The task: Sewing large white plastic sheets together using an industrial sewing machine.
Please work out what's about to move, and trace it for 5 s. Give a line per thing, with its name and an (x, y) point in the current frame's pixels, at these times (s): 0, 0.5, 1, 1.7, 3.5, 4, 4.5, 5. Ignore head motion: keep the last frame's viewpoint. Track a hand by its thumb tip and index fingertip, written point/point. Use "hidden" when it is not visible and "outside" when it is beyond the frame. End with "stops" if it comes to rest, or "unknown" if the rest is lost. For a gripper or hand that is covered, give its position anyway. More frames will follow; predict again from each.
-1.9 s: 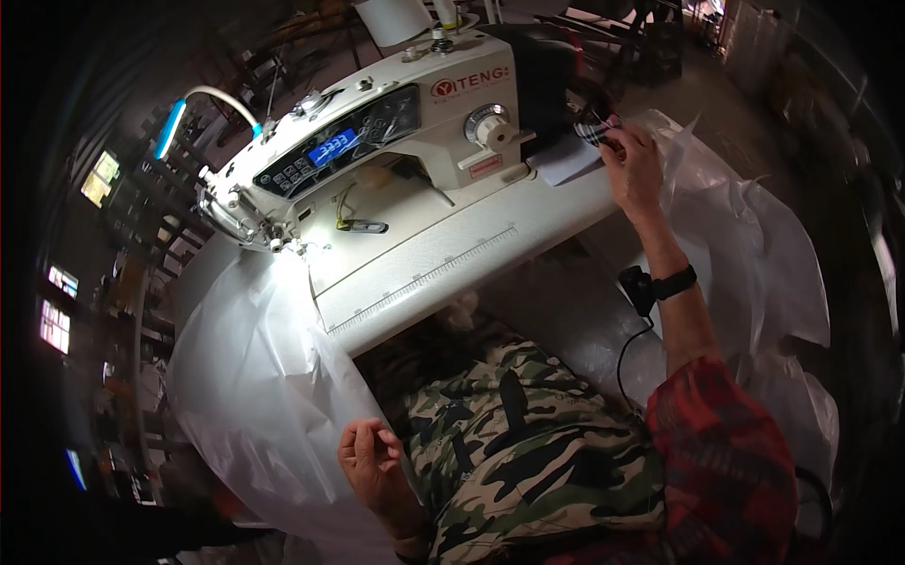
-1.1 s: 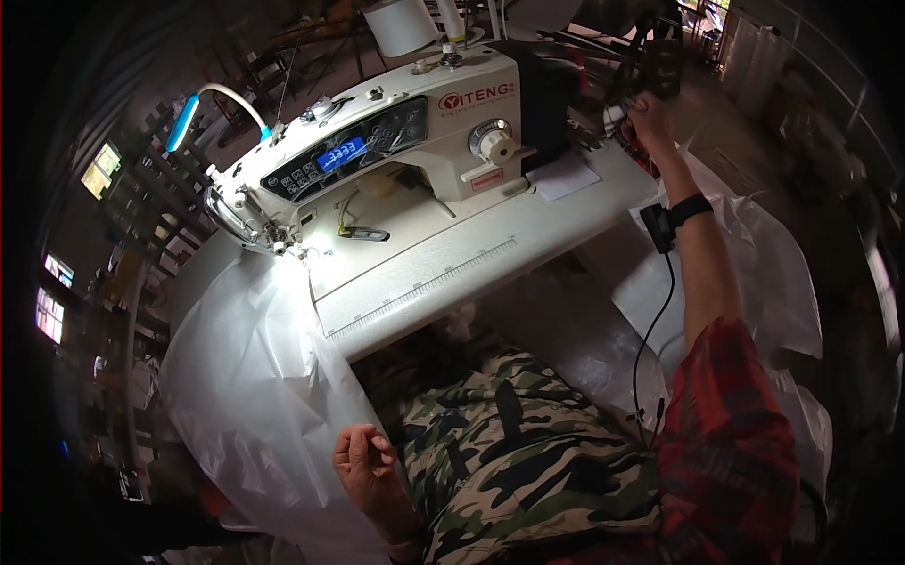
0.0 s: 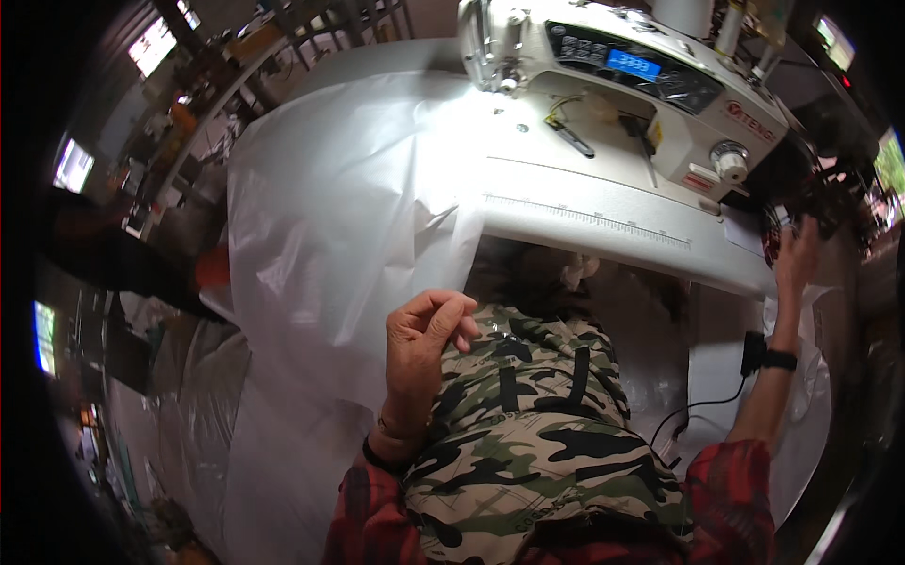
large white plastic sheet: (353, 226) (354, 252) (353, 265) (382, 255) (365, 251) (361, 275) (368, 292) (372, 291)
left hand: (457, 300)/(473, 306) (435, 325)/(438, 302) (379, 283)/(377, 258) (483, 315)/(462, 300) (384, 318)/(377, 316) (444, 351)/(432, 353) stops
right hand: (790, 223)/(804, 209) (502, 300)/(492, 287) (472, 332)/(470, 325) (519, 356)/(515, 338) (465, 314)/(468, 292) (452, 427)/(463, 415) (471, 348)/(492, 356) (450, 365)/(460, 376)

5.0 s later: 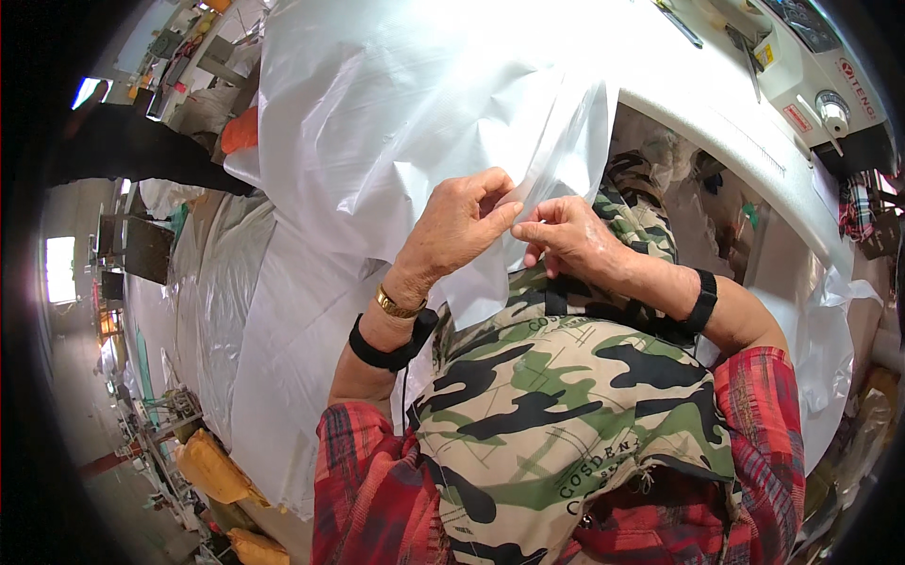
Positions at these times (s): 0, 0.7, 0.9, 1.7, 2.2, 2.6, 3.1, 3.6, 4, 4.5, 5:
large white plastic sheet: (431, 127) (436, 114) (439, 113) (429, 113) (433, 98) (425, 29) (408, 58) (409, 69) (410, 90) (398, 99) (392, 91)
left hand: (515, 205)/(499, 209) (517, 203)/(509, 211) (528, 191)/(514, 209) (537, 206)/(542, 194) (526, 186)/(521, 205) (423, 84)/(419, 86) (467, 191)/(473, 194) (490, 203)/(492, 207) (496, 200)/(500, 195) (500, 192)/(499, 160) (499, 162)/(491, 153)
right hand: (512, 228)/(519, 245) (512, 242)/(514, 263) (512, 248)/(514, 264) (547, 246)/(555, 234) (524, 251)/(530, 244) (454, 126)/(458, 126) (458, 196)/(450, 192) (472, 59)/(467, 56) (527, 120)/(526, 112) (516, 120)/(525, 112) (531, 124)/(535, 110)

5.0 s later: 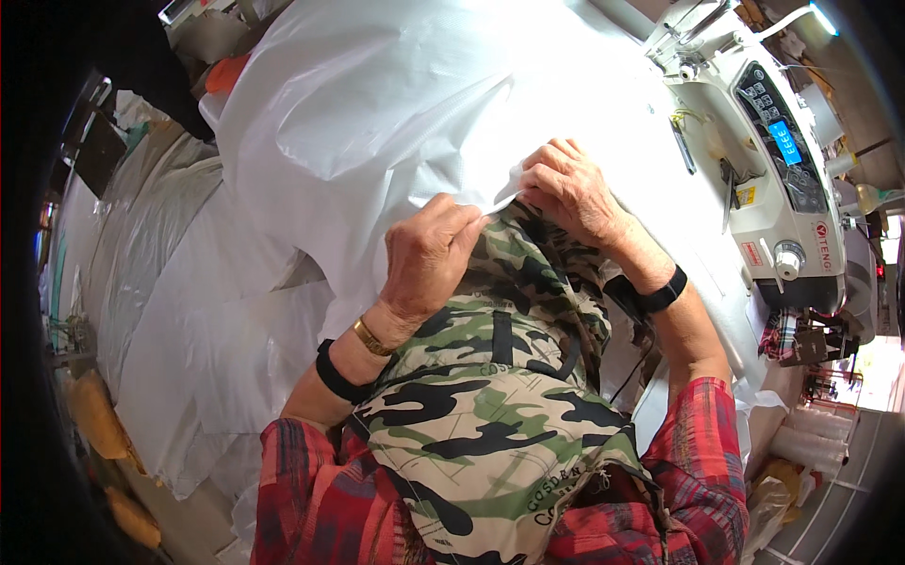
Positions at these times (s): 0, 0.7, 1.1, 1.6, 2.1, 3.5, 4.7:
large white plastic sheet: (410, 113) (414, 121) (426, 108) (441, 93) (440, 79) (433, 38) (448, 106)
left hand: (483, 224)/(479, 214) (455, 211)/(464, 190) (478, 246)/(495, 231) (508, 248)/(504, 247) (495, 242)/(497, 239) (595, 97)/(586, 93) (481, 72)/(500, 51)
right hand: (521, 196)/(531, 185) (565, 135)/(581, 126) (588, 107)/(598, 90) (576, 119)/(601, 114) (573, 122)/(597, 115) (608, 108)/(610, 97) (465, 273)/(470, 264)

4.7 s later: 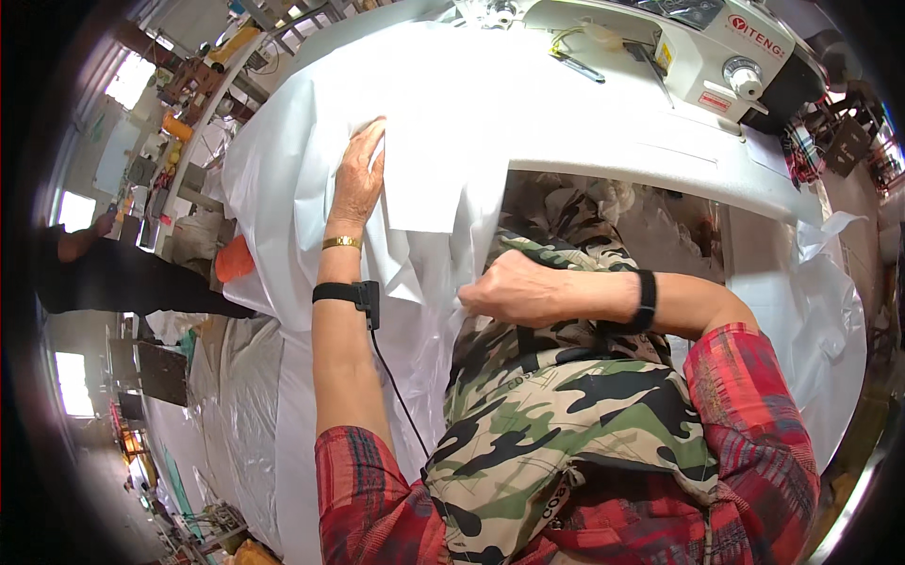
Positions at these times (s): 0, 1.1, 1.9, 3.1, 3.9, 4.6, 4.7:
large white plastic sheet: (382, 191) (405, 167) (384, 210) (444, 191) (398, 208) stops
clear plastic liner: (421, 353) (421, 353) (480, 258) (454, 314) (370, 339) (377, 362) (389, 372)
left hand: (385, 147)/(385, 121) (428, 229)/(433, 209) (515, 300)/(496, 299) (396, 173)/(348, 123) (223, 367)/(221, 373) (338, 420)/(336, 421) (394, 427)/(392, 421)
right hand: (472, 304)/(470, 296) (444, 251)/(431, 250) (507, 176)/(491, 149) (559, 301)/(583, 317) (523, 304)/(558, 309) (510, 286)/(497, 286) (516, 277)/(497, 279)

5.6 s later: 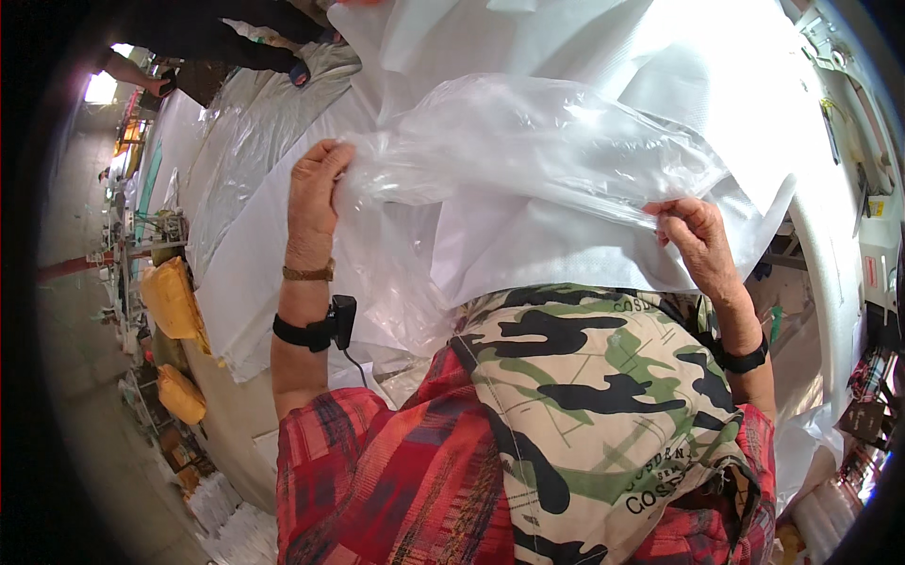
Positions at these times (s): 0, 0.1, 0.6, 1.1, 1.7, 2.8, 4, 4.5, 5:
large white plastic sheet: (608, 64) (608, 64) (608, 64) (608, 64) (608, 64) (608, 64) (654, 60) (650, 51) (653, 51)
clear plastic liner: (488, 155) (481, 151) (358, 105) (487, 179) (589, 178) (667, 199) (722, 240) (649, 161) (638, 164)
left hand: (343, 148)/(349, 149) (311, 124)/(316, 125) (91, 118)/(93, 126) (132, 149)/(130, 151) (663, 210)/(654, 220) (627, 139)/(609, 148) (738, 167)/(740, 162) (709, 168)/(710, 167) (722, 157)/(711, 165)
right hand: (664, 220)/(647, 219) (658, 213)/(641, 213) (645, 194)/(636, 187) (632, 236)/(622, 228) (635, 267)/(628, 252) (684, 219)/(671, 217) (732, 241)/(711, 261) (680, 236)/(694, 254) (665, 255)/(693, 258)

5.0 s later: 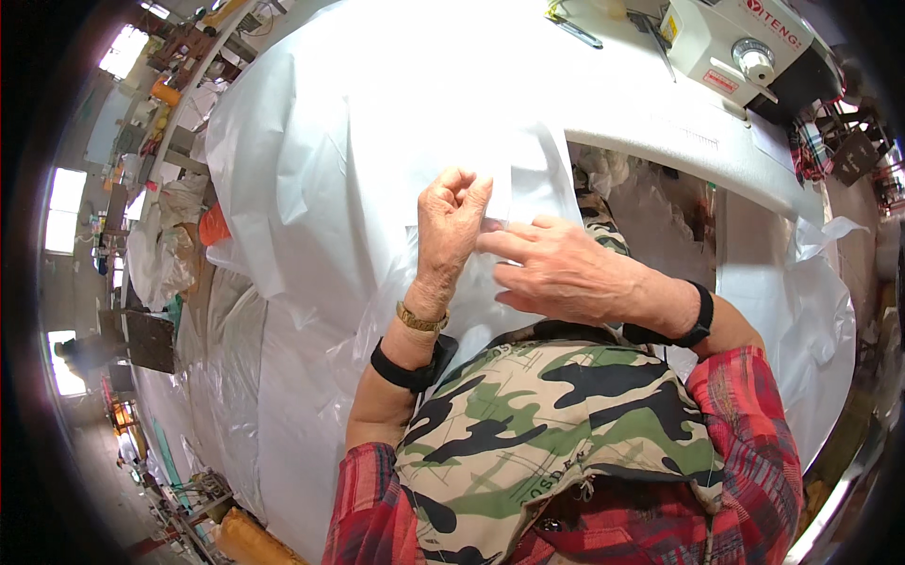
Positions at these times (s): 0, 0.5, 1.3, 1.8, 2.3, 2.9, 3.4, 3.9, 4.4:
large white plastic sheet: (382, 155) (371, 169) (367, 166) (371, 64) (346, 135) (337, 168) (338, 159) (330, 170) (354, 141)
clear plastic liner: (396, 282) (396, 288) (364, 327) (340, 303) (331, 288) (351, 304) (354, 292) (354, 303) (343, 284)
left hand: (489, 177)/(489, 189) (508, 182)/(492, 202) (470, 178)/(473, 188) (388, 108)/(379, 114) (434, 212)/(428, 214) (451, 212)/(452, 219) (445, 219)/(437, 172) (440, 198)/(436, 173) (441, 214)/(445, 197)
right hand: (502, 297)/(523, 279) (559, 229)/(578, 226) (480, 256)/(490, 246) (348, 202)/(355, 195) (473, 248)/(472, 241) (467, 201)/(459, 195) (459, 190)/(455, 179) (460, 122)/(464, 110) (474, 61)/(462, 40)

